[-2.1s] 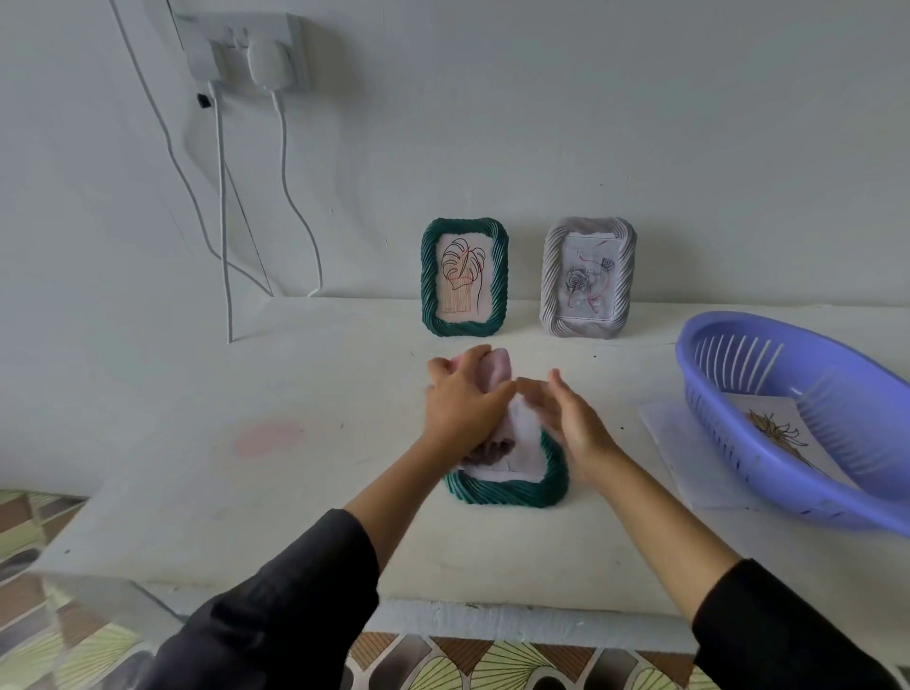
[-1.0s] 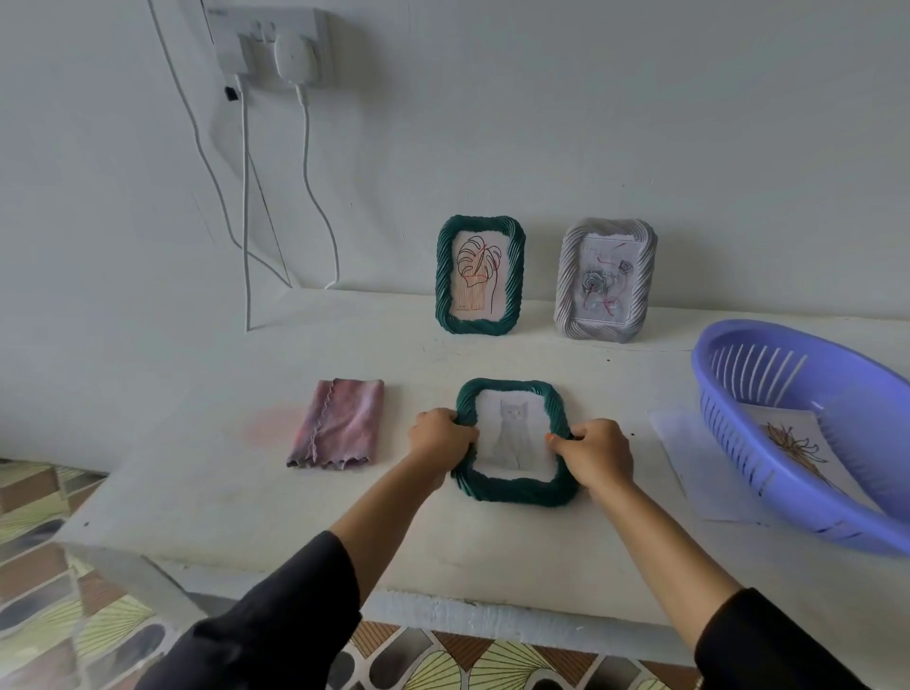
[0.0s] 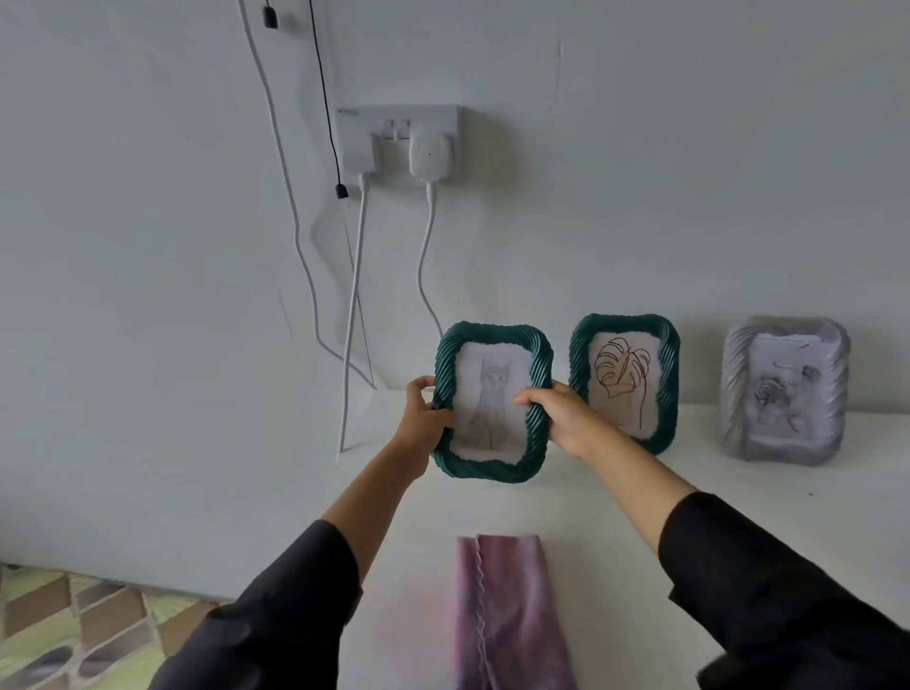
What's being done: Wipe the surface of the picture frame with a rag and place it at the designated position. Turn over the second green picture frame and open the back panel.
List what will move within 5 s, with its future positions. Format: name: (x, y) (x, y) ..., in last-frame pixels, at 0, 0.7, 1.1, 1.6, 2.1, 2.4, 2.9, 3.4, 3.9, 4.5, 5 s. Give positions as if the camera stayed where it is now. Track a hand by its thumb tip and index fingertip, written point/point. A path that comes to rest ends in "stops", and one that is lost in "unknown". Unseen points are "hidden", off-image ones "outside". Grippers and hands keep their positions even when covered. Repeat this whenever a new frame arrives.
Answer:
green picture frame with cat drawing: (492, 401) (480, 385) stops
green picture frame for plant drawings: (624, 383) (624, 383) (624, 383) (624, 383) (623, 383) (625, 386) (674, 430) (817, 531) (742, 608) (731, 626) (704, 615)
brown cardboard back panel: hidden hidden hidden hidden hidden hidden hidden hidden (751, 613) (731, 623) (707, 613)
monstera leaf drawing paper: (624, 383) (624, 383) (624, 383) (624, 383) (622, 383) (624, 386) (671, 430) (800, 527) hidden hidden hidden
left hand: (450, 427)/(441, 387) (446, 412)/(439, 386) (444, 439)/(439, 413) (456, 397)/(442, 364) (593, 444)/(573, 382) (588, 436)/(573, 377) (630, 469)/(621, 420) (741, 428)/(690, 383) (674, 518)/(674, 476) (648, 557)/(634, 526) (644, 527)/(640, 519)
right hand: (515, 404)/(524, 396) (504, 421)/(509, 400) (506, 431)/(514, 410) (566, 467)/(562, 447) (674, 431)/(680, 372) (677, 433)/(676, 382) (735, 472)/(740, 428) (864, 519)/(844, 484) (852, 562)/(832, 558) (782, 644)/(751, 603) (753, 535)/(734, 535)

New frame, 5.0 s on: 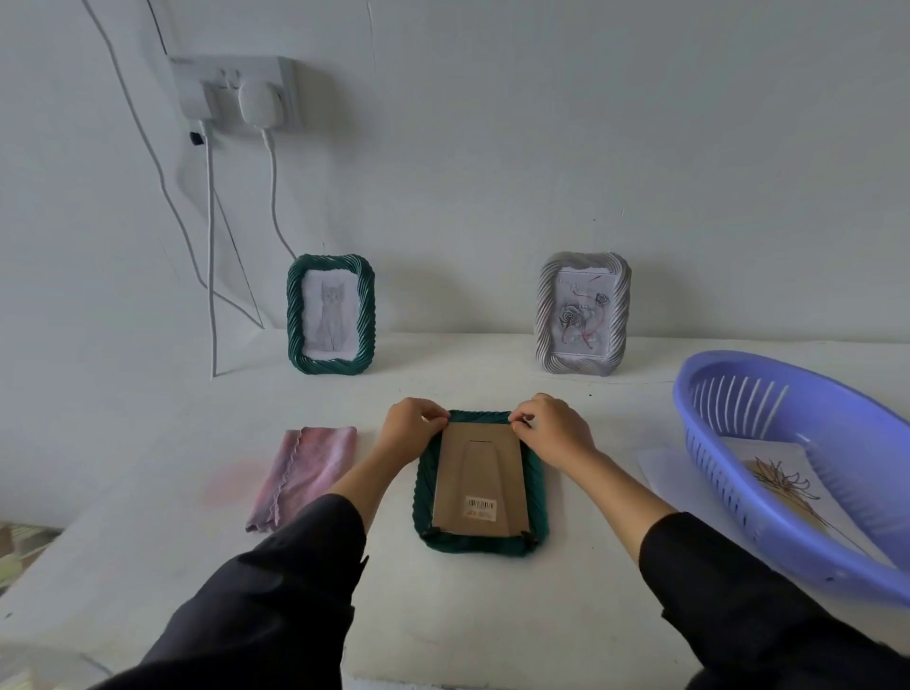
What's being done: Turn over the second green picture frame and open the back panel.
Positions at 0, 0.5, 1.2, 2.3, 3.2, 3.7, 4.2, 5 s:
left hand: (442, 418)/(446, 415) (453, 416)/(452, 418) (445, 437)/(448, 436) (454, 531)/(455, 524) (444, 442)/(449, 443) (448, 442)/(456, 446) (467, 447)/(465, 437) (452, 450)/(465, 425)
right hand: (518, 419)/(510, 422) (521, 419)/(520, 423) (535, 483)/(530, 478) (519, 567)/(526, 551) (522, 464)/(526, 441) (526, 465)/(527, 442) (529, 462)/(529, 440) (531, 457)/(531, 436)

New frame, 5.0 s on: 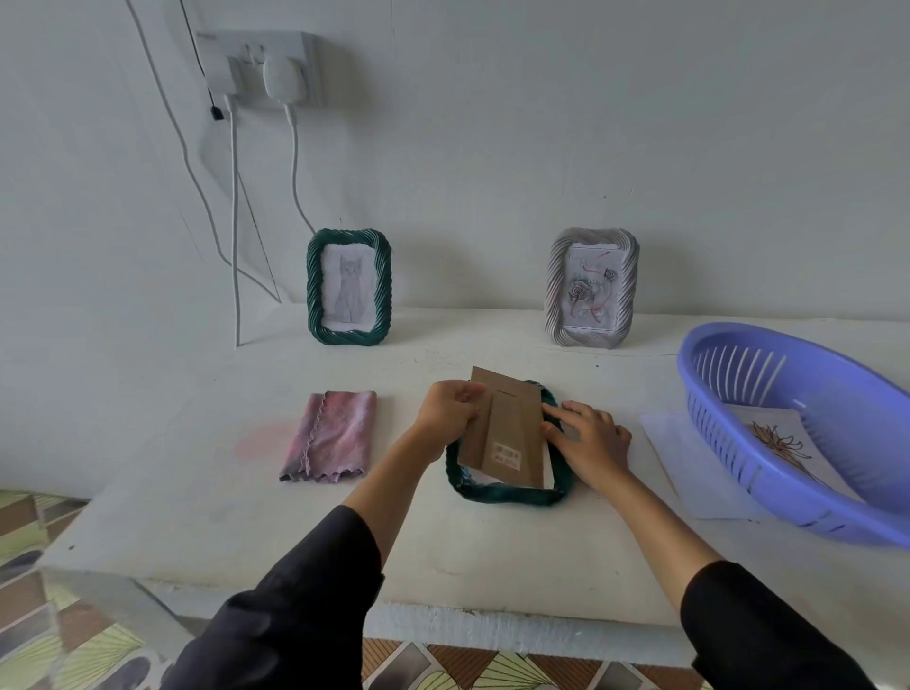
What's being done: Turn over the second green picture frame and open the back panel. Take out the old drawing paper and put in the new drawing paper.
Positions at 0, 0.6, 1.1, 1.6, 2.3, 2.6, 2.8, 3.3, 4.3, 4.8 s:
brown cardboard back panel: (503, 427) (432, 409) (408, 434) stops
monstera leaf drawing paper: hidden (508, 439) (508, 439) (508, 439) (493, 391) (611, 428) (671, 456) (704, 471) (703, 478) (703, 478)
spiky flower drawing paper: (781, 447) (781, 447) (781, 447) (781, 447) (781, 447) hidden hidden hidden (791, 456) (731, 353)
purple plastic basket: (808, 431) (808, 431) (808, 431) (808, 431) (808, 431) (832, 435) (838, 430) (811, 432) (786, 429) (807, 435)
left hand: (468, 412)/(480, 390) (391, 388)/(417, 370) (381, 403)/(399, 394) (485, 427)/(458, 415) (471, 380)/(465, 385) (582, 428)/(587, 428) (630, 453)/(634, 449) (690, 445)/(681, 457) (738, 400)/(720, 368) (695, 321)/(721, 346)
right hand: (542, 419)/(542, 401) (538, 428)/(535, 410) (539, 428)/(536, 409) (538, 428)/(535, 409) (601, 395)/(613, 346) (710, 443)/(726, 427) (733, 425)/(773, 415) (707, 443)/(755, 439) (867, 451)/(850, 444) (699, 341)/(716, 356)

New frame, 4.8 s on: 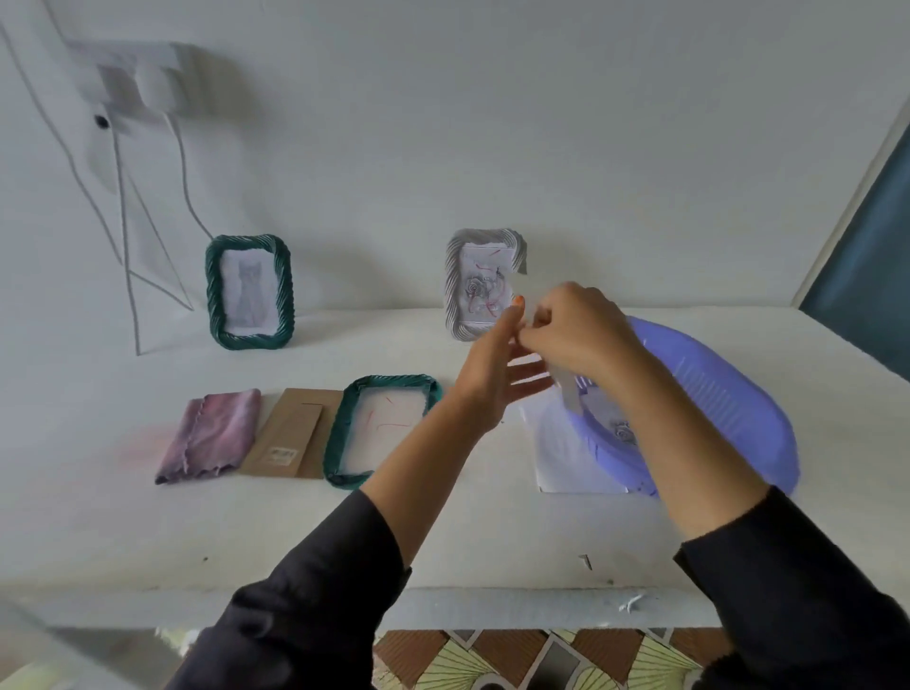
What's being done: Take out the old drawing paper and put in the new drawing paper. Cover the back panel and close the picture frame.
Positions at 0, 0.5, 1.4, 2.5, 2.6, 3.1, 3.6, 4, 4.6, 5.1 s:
brown cardboard back panel: (294, 432) (294, 432) (294, 432) (294, 432) (294, 432) (301, 435) (297, 433) (296, 377) (393, 419) (390, 418)
spiky flower drawing paper: (540, 334) (318, 411) (308, 410) (272, 397) (269, 398) (222, 399) stops
left hand: (524, 309)/(548, 330) (363, 398)/(373, 404) (364, 430)/(356, 407) (364, 429)/(363, 399) (363, 431)/(363, 401) (312, 422)/(284, 407) (314, 429)/(295, 393) (299, 366)/(283, 334) (391, 404)/(374, 397) (389, 414)/(360, 403)
right hand: (521, 326)/(537, 338) (414, 407)/(433, 384) (411, 428)/(423, 409) (419, 428)/(426, 406) (420, 430)/(425, 408) (420, 432)/(424, 411) (421, 430)/(425, 409) (422, 431)/(426, 411) (423, 409)/(430, 393) (419, 410)/(425, 394)

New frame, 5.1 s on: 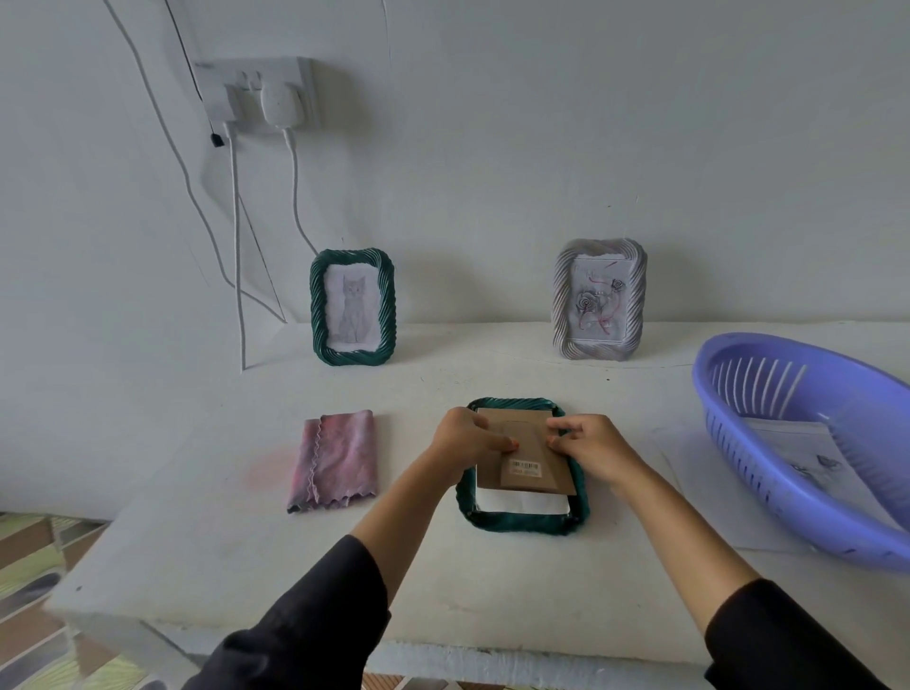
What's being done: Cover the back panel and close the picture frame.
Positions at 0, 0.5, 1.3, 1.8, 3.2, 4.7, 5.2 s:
brown cardboard back panel: (523, 451) (521, 453) (521, 461) (518, 461) (517, 464) stops
left hand: (518, 445)/(491, 433) (521, 449)/(499, 438) (518, 454)/(492, 447) (489, 470)/(477, 445) (476, 491)/(452, 480) (482, 508)/(481, 502) (480, 508)/(484, 504)
right hand: (549, 441)/(548, 421) (548, 443)/(550, 423) (557, 430)/(540, 423) (553, 475)/(548, 435) (550, 516)/(558, 472) (563, 518)/(569, 524) (558, 512)/(556, 513)

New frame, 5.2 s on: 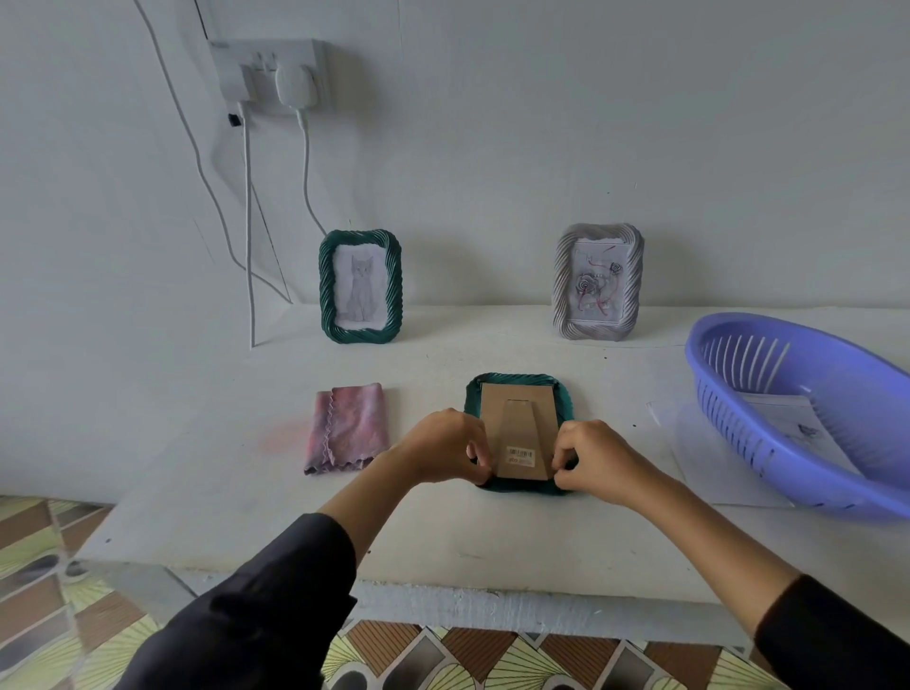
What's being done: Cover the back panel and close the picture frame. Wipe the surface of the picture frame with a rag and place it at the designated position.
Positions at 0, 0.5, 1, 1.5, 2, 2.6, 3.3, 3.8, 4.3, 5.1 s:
green picture frame for plant drawings: (520, 434) (521, 435) (521, 440) (522, 441) (522, 442) (522, 441) (520, 439) (522, 435) (542, 404) (512, 437)
brown cardboard back panel: (519, 431) (520, 433) (519, 436) (520, 437) (519, 438) (520, 438) (518, 435) (521, 431) (538, 403) hidden
left hand: (487, 469)/(490, 467) (487, 391)/(487, 378) (486, 382)/(484, 370) (488, 385)/(485, 372) (489, 385)/(486, 372) (488, 384)/(488, 380) (474, 376)/(478, 370) (467, 405)/(473, 397) (505, 322)/(503, 318) (466, 400)/(464, 381)
right hand: (560, 473)/(558, 474) (553, 388)/(553, 375) (553, 381)/(549, 377) (554, 381)/(545, 382) (561, 385)/(546, 386) (561, 382)/(546, 389) (557, 386)/(549, 377) (575, 420)/(565, 399) (532, 337)/(525, 331) (550, 416)/(556, 391)

